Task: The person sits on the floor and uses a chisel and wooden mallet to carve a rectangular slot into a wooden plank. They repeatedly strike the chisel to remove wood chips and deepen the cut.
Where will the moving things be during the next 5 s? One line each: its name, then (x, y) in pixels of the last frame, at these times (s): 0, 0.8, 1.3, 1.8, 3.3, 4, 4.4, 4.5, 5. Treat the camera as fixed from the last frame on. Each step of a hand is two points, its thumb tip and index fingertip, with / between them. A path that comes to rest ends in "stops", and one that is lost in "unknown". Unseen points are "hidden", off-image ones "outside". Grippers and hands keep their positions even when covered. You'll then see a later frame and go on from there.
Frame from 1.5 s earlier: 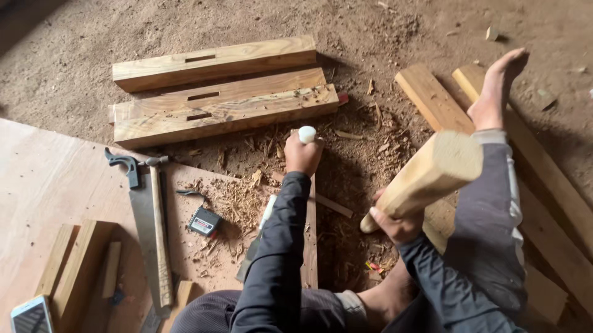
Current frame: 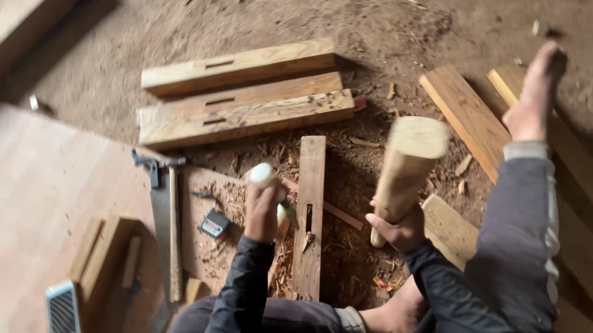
white-handled chisel: (269, 185) (271, 209) (274, 209) (297, 216) (307, 242) (299, 199) (266, 216) (263, 207) (260, 208)
club-shaped wooden mallet: (405, 176) (426, 164) (422, 167) (385, 178) (407, 193) (412, 188) (444, 189) (447, 188) (445, 184)
left hand: (274, 180)/(271, 173) (290, 186)/(283, 195) (294, 193)/(285, 202) (319, 208)/(309, 214) (307, 252)/(306, 238) (314, 192)/(304, 190) (284, 195)/(269, 194) (283, 186)/(272, 188) (275, 188)/(271, 195)
right hand: (372, 216)/(380, 197) (377, 209)/(384, 191) (374, 211)/(383, 193) (381, 239)/(394, 204) (369, 214)/(377, 199) (371, 221)/(379, 201) (375, 221)/(385, 193) (377, 218)/(392, 186) (377, 218)/(394, 184)

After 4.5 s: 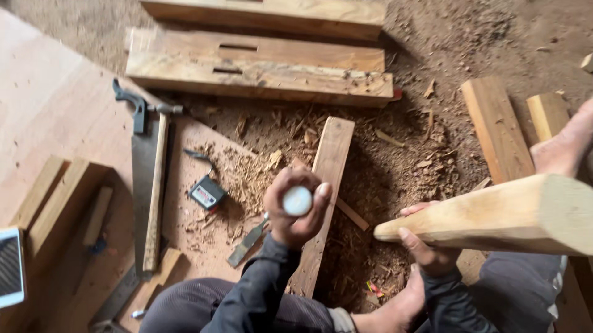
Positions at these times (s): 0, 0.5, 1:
white-handled chisel: (298, 203) (289, 200) (343, 198)
club-shaped wooden mallet: (491, 220) (489, 215) (461, 214)
left hand: (327, 184)/(313, 184) (311, 181)/(304, 188) (349, 188)/(350, 182)
right hand: (402, 231)/(427, 202) (401, 230)/(429, 199) (386, 231)/(403, 209)

